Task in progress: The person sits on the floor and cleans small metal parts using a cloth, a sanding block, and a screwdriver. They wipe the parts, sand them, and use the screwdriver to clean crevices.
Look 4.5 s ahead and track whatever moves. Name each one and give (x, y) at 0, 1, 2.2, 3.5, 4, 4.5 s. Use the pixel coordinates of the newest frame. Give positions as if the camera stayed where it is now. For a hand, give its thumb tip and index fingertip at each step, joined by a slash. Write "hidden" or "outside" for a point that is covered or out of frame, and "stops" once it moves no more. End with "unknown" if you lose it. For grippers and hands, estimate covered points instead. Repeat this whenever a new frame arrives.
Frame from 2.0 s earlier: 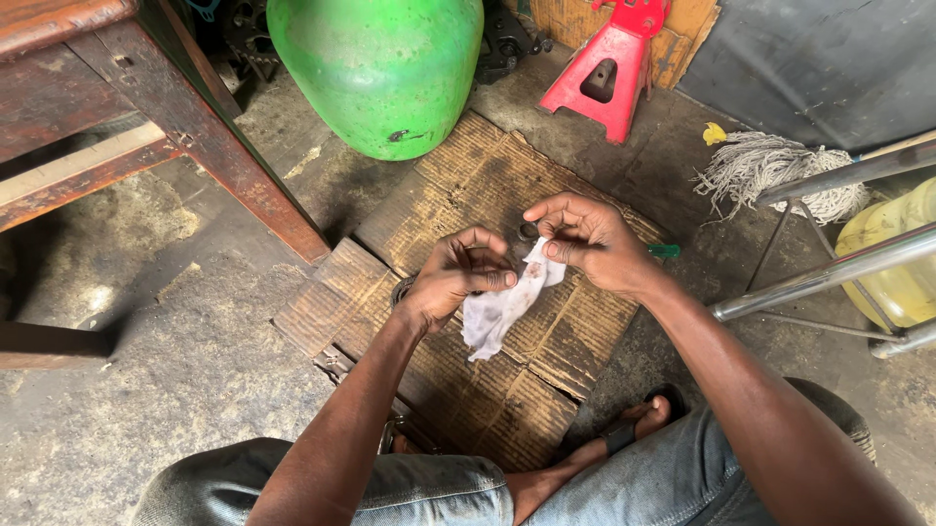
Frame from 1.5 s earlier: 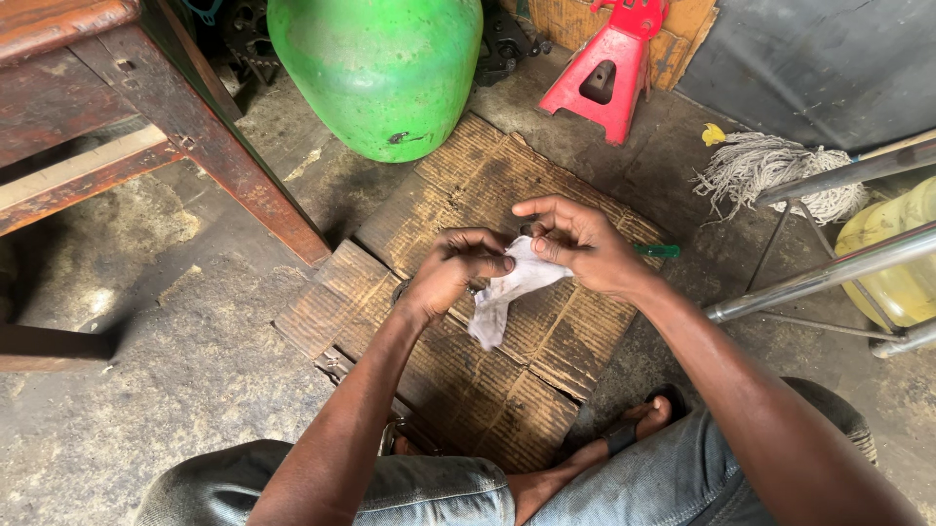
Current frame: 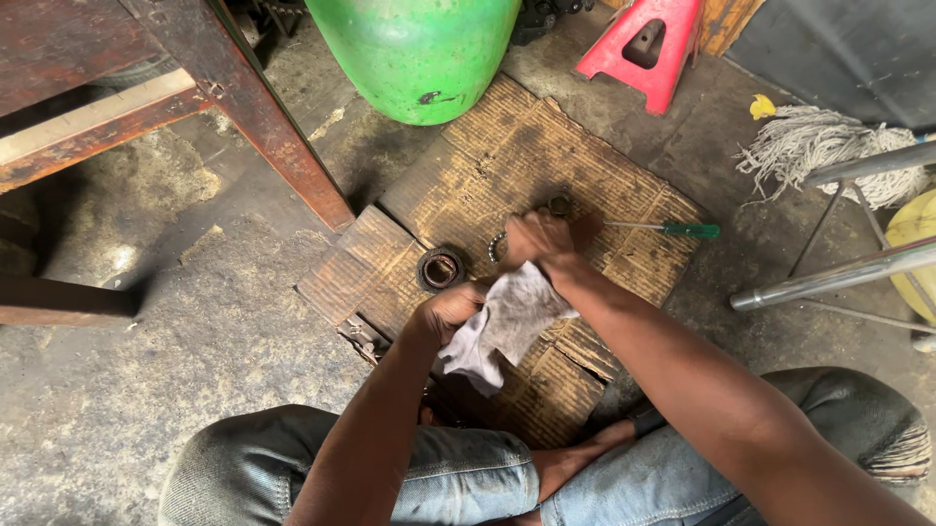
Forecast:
stained white cloth: (505, 321) (538, 316) (531, 286) (545, 284) (551, 295) (524, 302)
metal ball bearing cage ring: (502, 247) (565, 260) (522, 262) (539, 265) (558, 273) (540, 268)
left hand: (504, 303)/(522, 307) (520, 262)/(552, 276) (503, 236)/(543, 250) (527, 255)/(541, 254) (540, 252)/(543, 253) (513, 242)/(528, 256)
right hand: (507, 268)/(523, 247) (560, 293)/(566, 199) (567, 247)/(549, 241) (567, 253)/(561, 252) (574, 259)/(561, 255) (534, 303)/(539, 231)

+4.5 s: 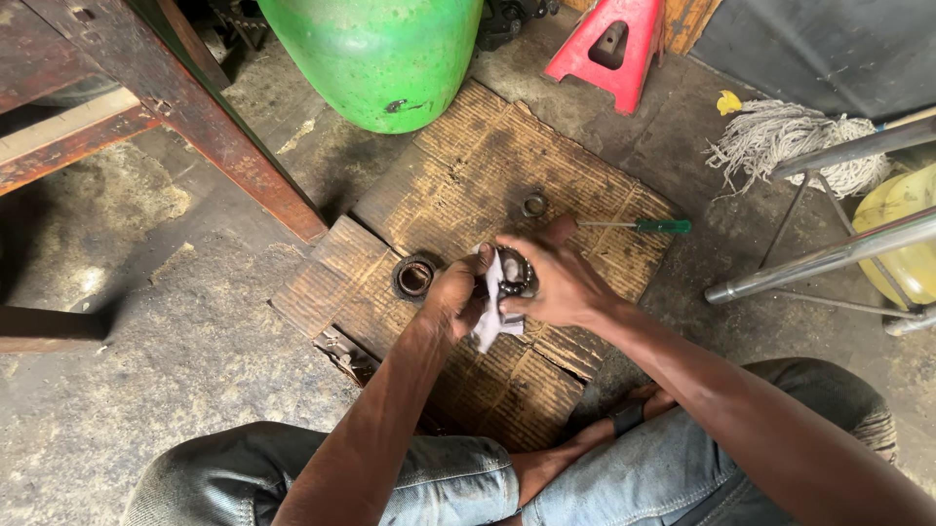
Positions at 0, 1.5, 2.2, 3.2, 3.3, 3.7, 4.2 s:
stained white cloth: (494, 307) (479, 375) stops
left hand: (484, 247)/(500, 261) (505, 257)/(515, 251) (506, 279)/(499, 258) stops
right hand: (507, 307)/(509, 235) (506, 303)/(496, 246) (502, 321)/(501, 251) (505, 311)/(491, 247) (506, 302)/(491, 246) (503, 317)/(491, 261) (504, 305)/(494, 261)

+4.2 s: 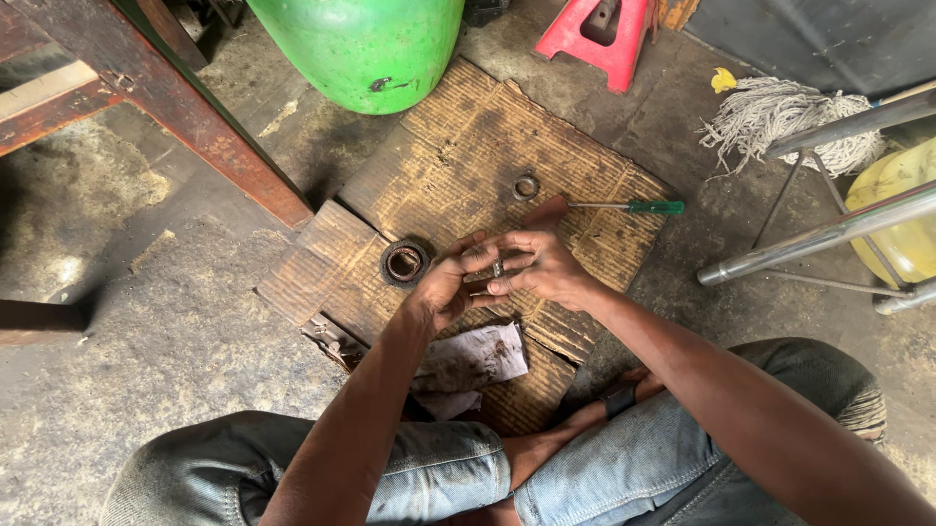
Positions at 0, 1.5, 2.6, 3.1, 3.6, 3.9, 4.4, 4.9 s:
left hand: (492, 258)/(484, 237) (490, 258)/(492, 248) (490, 252)/(497, 248) (499, 270)/(495, 238) (510, 287)/(496, 227) (509, 287)/(502, 230) (517, 298)/(521, 243) (511, 292)/(513, 240)
right hand: (495, 290)/(484, 246) (504, 278)/(486, 247) (505, 278)/(489, 243) (505, 242)/(502, 243) (502, 261)/(493, 248) (501, 258)/(493, 254) (502, 262)/(496, 260) (502, 269)/(491, 254)

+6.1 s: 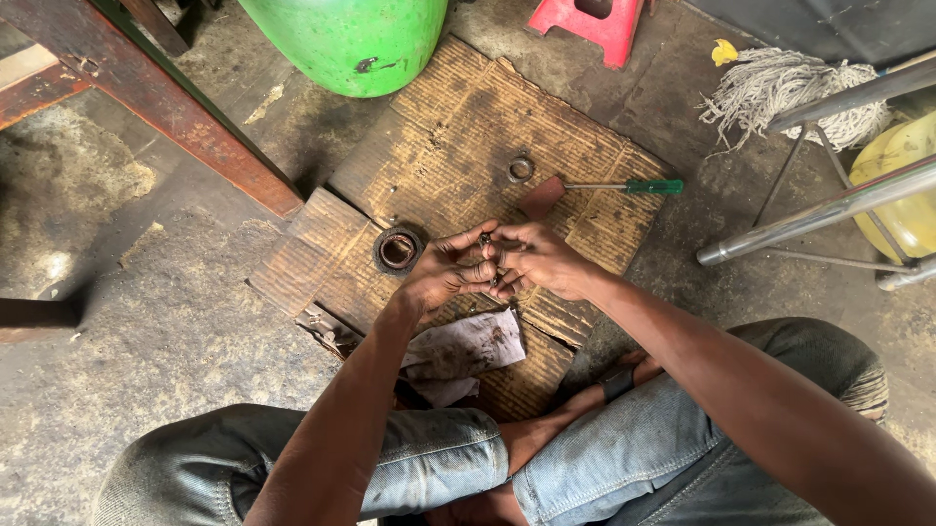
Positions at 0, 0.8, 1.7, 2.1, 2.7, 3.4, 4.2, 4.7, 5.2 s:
left hand: (491, 267)/(495, 224) (492, 273)/(497, 229) (491, 269)/(497, 229) (483, 258)/(485, 219) (487, 262)/(492, 224) (459, 222)/(484, 223) (467, 235)/(482, 215) (488, 266)/(495, 227) (477, 239)/(495, 229)
right hand: (490, 253)/(480, 251) (495, 253)/(485, 256) (496, 260)/(489, 266) (522, 241)/(507, 249) (493, 259)/(491, 265) (504, 257)/(492, 257) (513, 256)/(500, 252) (494, 254)/(495, 262) (491, 261)/(491, 264)

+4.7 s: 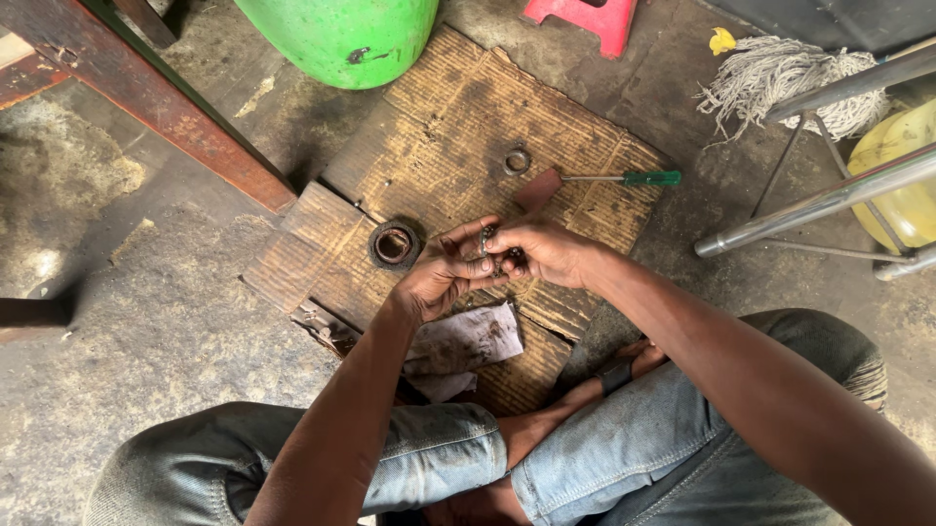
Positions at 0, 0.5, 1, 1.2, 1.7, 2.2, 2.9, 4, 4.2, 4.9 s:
left hand: (487, 259)/(493, 220) (476, 232)/(493, 222) (476, 236)/(488, 211) (476, 230)/(493, 221) (474, 227)/(484, 206) (479, 231)/(488, 219) (478, 236)/(492, 210) (479, 234)/(494, 216) (480, 238)/(493, 217) (476, 249)/(488, 212)
right hand: (492, 247)/(494, 255) (489, 254)/(489, 257) (493, 242)/(491, 248) (489, 249)/(495, 258) (511, 248)/(498, 247) (492, 248)/(495, 253) (494, 246)/(491, 251) (487, 250)/(490, 256) (488, 251)/(490, 255) (490, 241)/(488, 249)

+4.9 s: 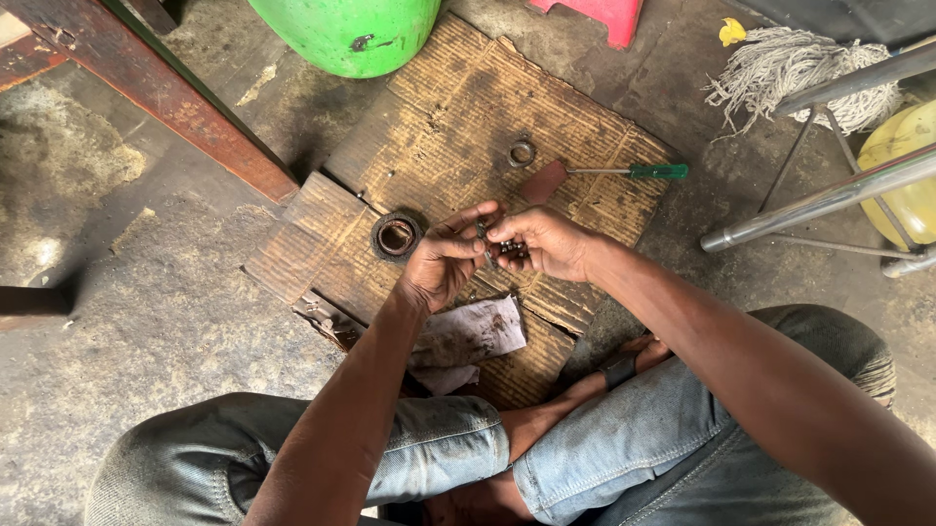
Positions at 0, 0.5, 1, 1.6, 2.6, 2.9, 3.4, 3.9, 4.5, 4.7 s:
metal ball bearing cage ring: (487, 244) (481, 250) (484, 243) (483, 250) (483, 248) (481, 249) (482, 238) (463, 226) (365, 199) (350, 199)
bunch of small steel balls: (513, 248) (515, 248) (517, 248) hidden (515, 254) (513, 253) (515, 241) (526, 227) (491, 258) (487, 262)
left hand: (480, 243)/(493, 206) (480, 234)/(505, 213) (475, 231)/(495, 205) (477, 235)/(499, 214) (477, 223)/(498, 211) (473, 230)/(493, 210) (472, 243)/(487, 190) (443, 220)/(478, 193) (341, 183)/(376, 171) (315, 181)/(352, 170)
right hand: (495, 235)/(492, 243) (486, 261)/(484, 265) (496, 241)/(488, 248) (482, 257)/(484, 266) (486, 245)/(483, 253) (488, 246)/(487, 251) (499, 227)/(490, 233) (505, 213)/(495, 221) (500, 274)/(485, 252) (493, 278)/(480, 251)

